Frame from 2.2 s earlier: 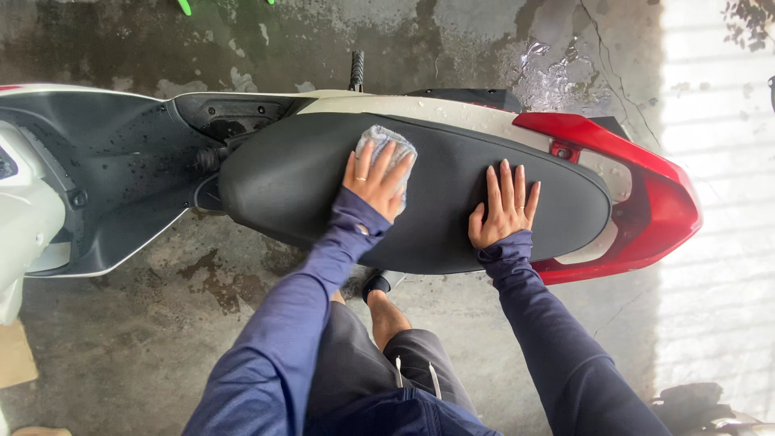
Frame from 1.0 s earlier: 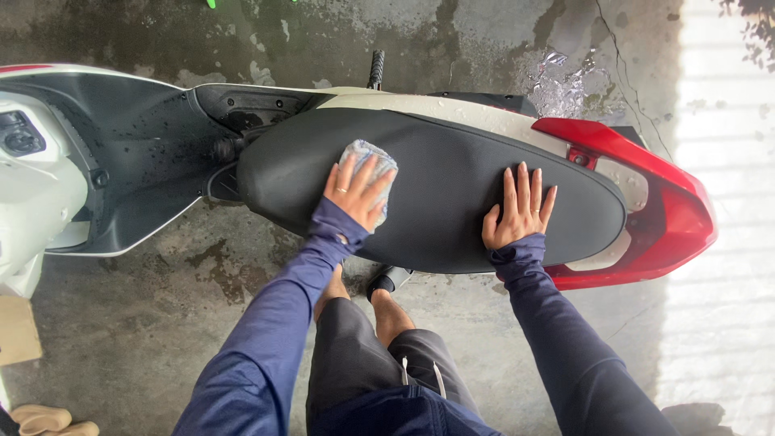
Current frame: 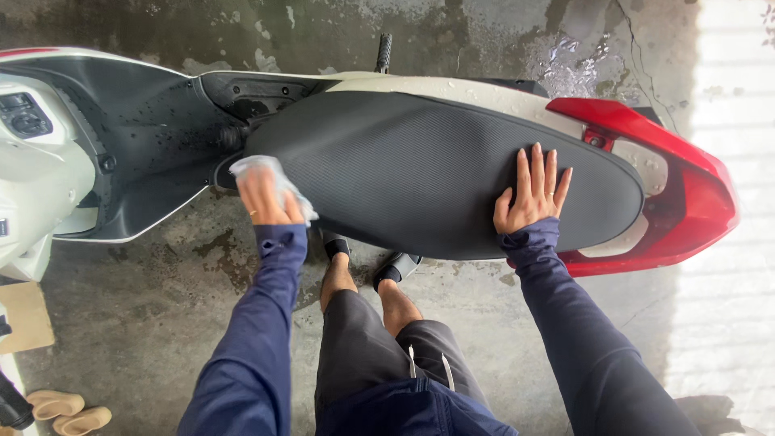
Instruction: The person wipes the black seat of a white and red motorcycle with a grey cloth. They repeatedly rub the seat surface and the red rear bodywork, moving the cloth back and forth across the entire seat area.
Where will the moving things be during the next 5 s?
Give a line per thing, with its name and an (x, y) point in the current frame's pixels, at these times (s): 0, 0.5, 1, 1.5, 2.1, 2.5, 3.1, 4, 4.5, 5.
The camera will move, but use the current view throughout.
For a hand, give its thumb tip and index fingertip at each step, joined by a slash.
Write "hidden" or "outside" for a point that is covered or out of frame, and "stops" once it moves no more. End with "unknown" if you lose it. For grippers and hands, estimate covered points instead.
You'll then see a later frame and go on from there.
grey cloth: (271, 185) (388, 217) (435, 188) (466, 164) (444, 138) (401, 130) (340, 142) (484, 166) (497, 144) (482, 153)
left hand: (289, 190)/(269, 166) (401, 244)/(412, 224) (457, 205)/(459, 178) (477, 198)/(498, 168) (455, 175)/(477, 143) (410, 157)/(425, 121) (362, 161)/(361, 126) (443, 188)/(443, 154) (413, 188)/(418, 154) (412, 191)/(419, 156)
right hand: (509, 191)/(521, 150) (510, 195)/(521, 153) (511, 192)/(522, 150) (508, 194)/(521, 154) (509, 194)/(521, 153) (508, 193)/(520, 152) (509, 191)/(521, 150) (467, 185)/(481, 152) (468, 164)/(472, 127) (456, 177)/(459, 144)

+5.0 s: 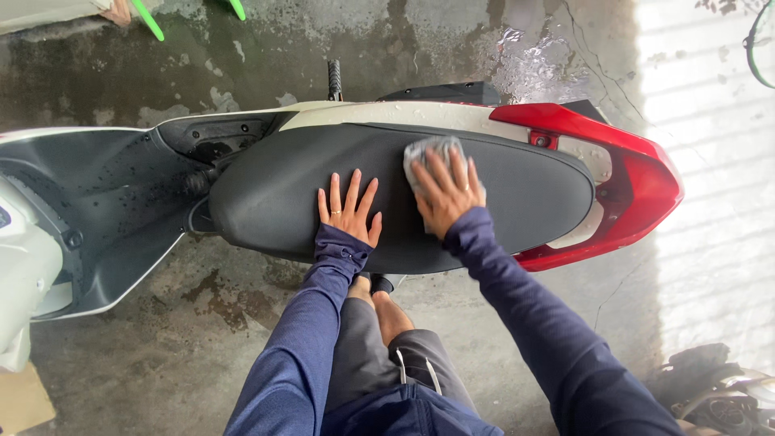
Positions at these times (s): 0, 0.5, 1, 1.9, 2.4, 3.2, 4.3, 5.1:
grey cloth: (436, 167) (468, 148) (453, 180) (477, 167) (484, 169) (506, 197) (493, 230) (445, 161)
left hand: (378, 212)/(378, 179) (377, 214)/(378, 181) (378, 214)/(377, 180) (386, 215)/(376, 185) (387, 215)/(381, 185) (390, 219)/(392, 191) stops
right hand: (416, 193)/(412, 162) (442, 165)/(450, 130) (432, 199)/(433, 167) (450, 187)/(453, 153) (468, 184)/(472, 149) (480, 216)/(487, 184) (469, 247)/(475, 221) (425, 181)/(423, 145)

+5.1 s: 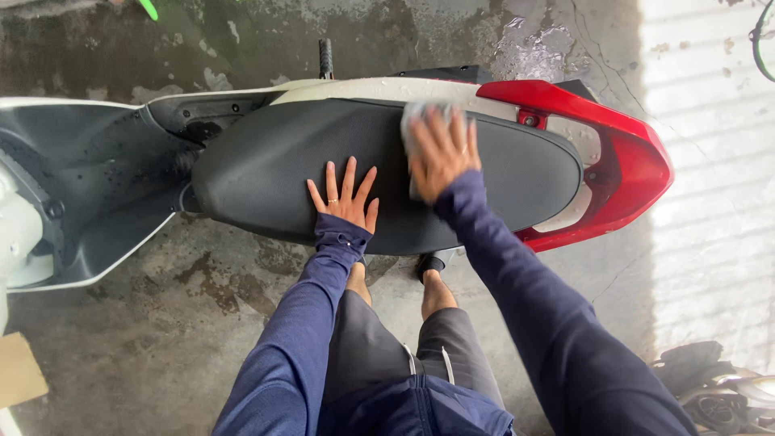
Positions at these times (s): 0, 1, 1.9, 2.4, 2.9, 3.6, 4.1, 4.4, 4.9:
grey cloth: (434, 137) (449, 121) (490, 131) (522, 140) (505, 181) (511, 164) (443, 127) (476, 162) (459, 132)
left hand: (375, 197)/(376, 167) (376, 198)/(377, 167) (376, 196)/(377, 166) (375, 196)/(377, 165) (376, 197)/(376, 166) (414, 212)/(382, 191) (421, 204)/(389, 187) (433, 202)/(398, 191) (432, 199)/(399, 189)
right hand: (413, 158)/(411, 120) (424, 139)/(426, 104) (462, 153)/(472, 115) (501, 156)/(514, 124) (486, 197)/(485, 171) (497, 188)/(483, 162) (437, 153)/(414, 129) (486, 189)/(454, 176) (461, 161)/(435, 145)

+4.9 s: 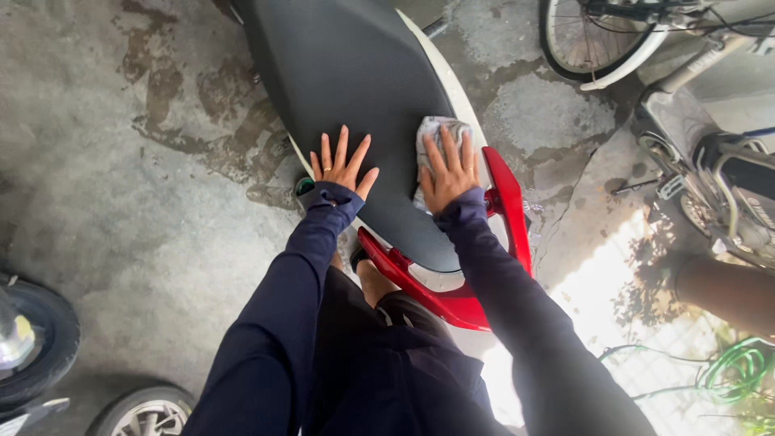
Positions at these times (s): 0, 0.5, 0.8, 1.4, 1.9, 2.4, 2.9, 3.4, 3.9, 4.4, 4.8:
grey cloth: (444, 150) (437, 186) (426, 193) (454, 225) (457, 212) (422, 219) (425, 225) (443, 209) (416, 227) (417, 211) (403, 218)
left hand: (377, 171)/(368, 136) (378, 169)/(371, 136) (377, 179)/(374, 147) (376, 175)/(373, 143) (379, 174)/(376, 141) (376, 170)/(374, 138) (374, 174)/(372, 142) (375, 174)/(372, 142) (375, 175)/(372, 144) (373, 179)/(371, 147) (364, 157)/(382, 127)
right hand: (424, 170)/(424, 137) (423, 205)/(413, 176) (411, 211)/(402, 182) (438, 244)/(431, 215) (439, 229)/(437, 201) (412, 238)/(402, 211) (413, 244)/(403, 217) (427, 222)/(427, 193) (405, 246)/(394, 220) (402, 225)/(397, 196) (382, 231)/(389, 201)

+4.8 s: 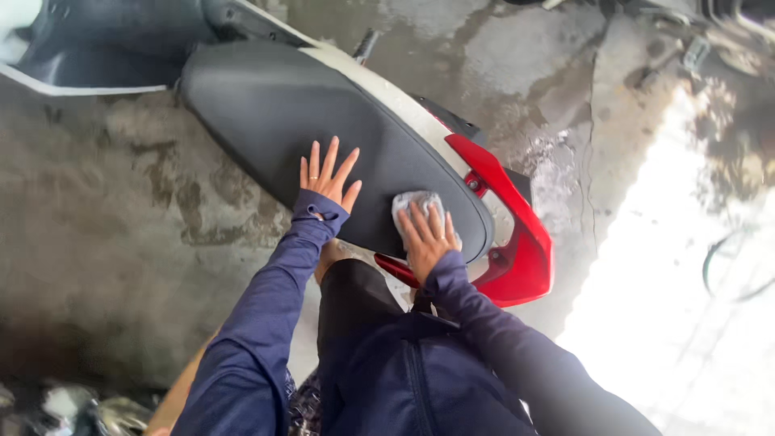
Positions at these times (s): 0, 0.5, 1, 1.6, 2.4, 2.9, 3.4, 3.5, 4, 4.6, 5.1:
grey cloth: (419, 218) (451, 189) (422, 211) (448, 212) (400, 201) (450, 222) (432, 182) (440, 169) (402, 173) (426, 221) (409, 207)
left hand: (359, 184)/(357, 150) (345, 167)/(357, 133) (345, 167)/(357, 134) (346, 163)/(363, 129) (345, 160)/(362, 126) (347, 159)/(364, 126) (345, 159)/(363, 126) (347, 159)/(365, 127) (345, 161)/(364, 129) (384, 169)/(416, 145) (381, 162)/(413, 140)
right hand: (408, 239)/(398, 211) (426, 195)/(443, 168) (390, 211)/(416, 191) (421, 204)/(451, 190) (381, 205)/(399, 180) (423, 217)/(453, 203) (408, 179)/(429, 158) (411, 161)/(435, 139) (379, 172)/(400, 148) (403, 205)/(435, 201) (388, 192)/(418, 183)

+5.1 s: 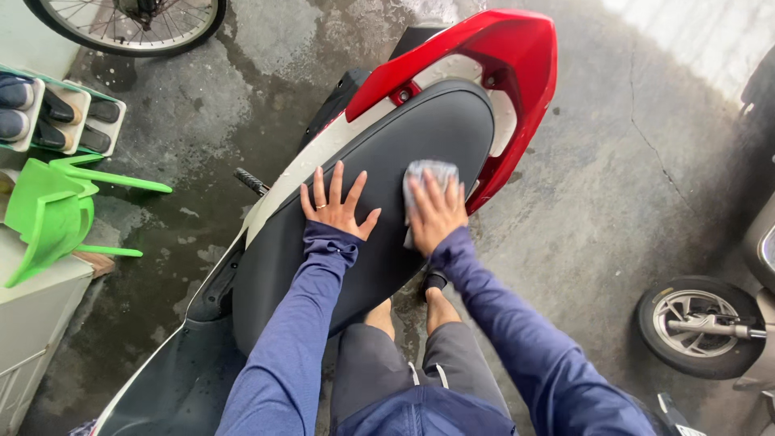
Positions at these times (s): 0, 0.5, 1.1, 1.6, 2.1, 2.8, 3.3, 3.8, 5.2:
grey cloth: (430, 193) (452, 193) (463, 171) (403, 166) (424, 158) (428, 165) (418, 154) (382, 202) (453, 149)
left hand: (378, 207)/(366, 171) (379, 208)/(365, 173) (377, 205)/(365, 171) (365, 203)/(354, 168) (367, 203)/(346, 166) (371, 200)/(349, 162) (345, 253)/(315, 234) (344, 255)/(313, 238) (343, 256)/(312, 240)
right hand: (409, 208)/(409, 178) (429, 202)/(441, 175) (436, 180)/(451, 151) (385, 184)/(379, 154) (402, 179)/(399, 147) (411, 186)/(402, 157) (405, 182)/(389, 154) (383, 224)/(357, 211) (437, 173)/(428, 146)

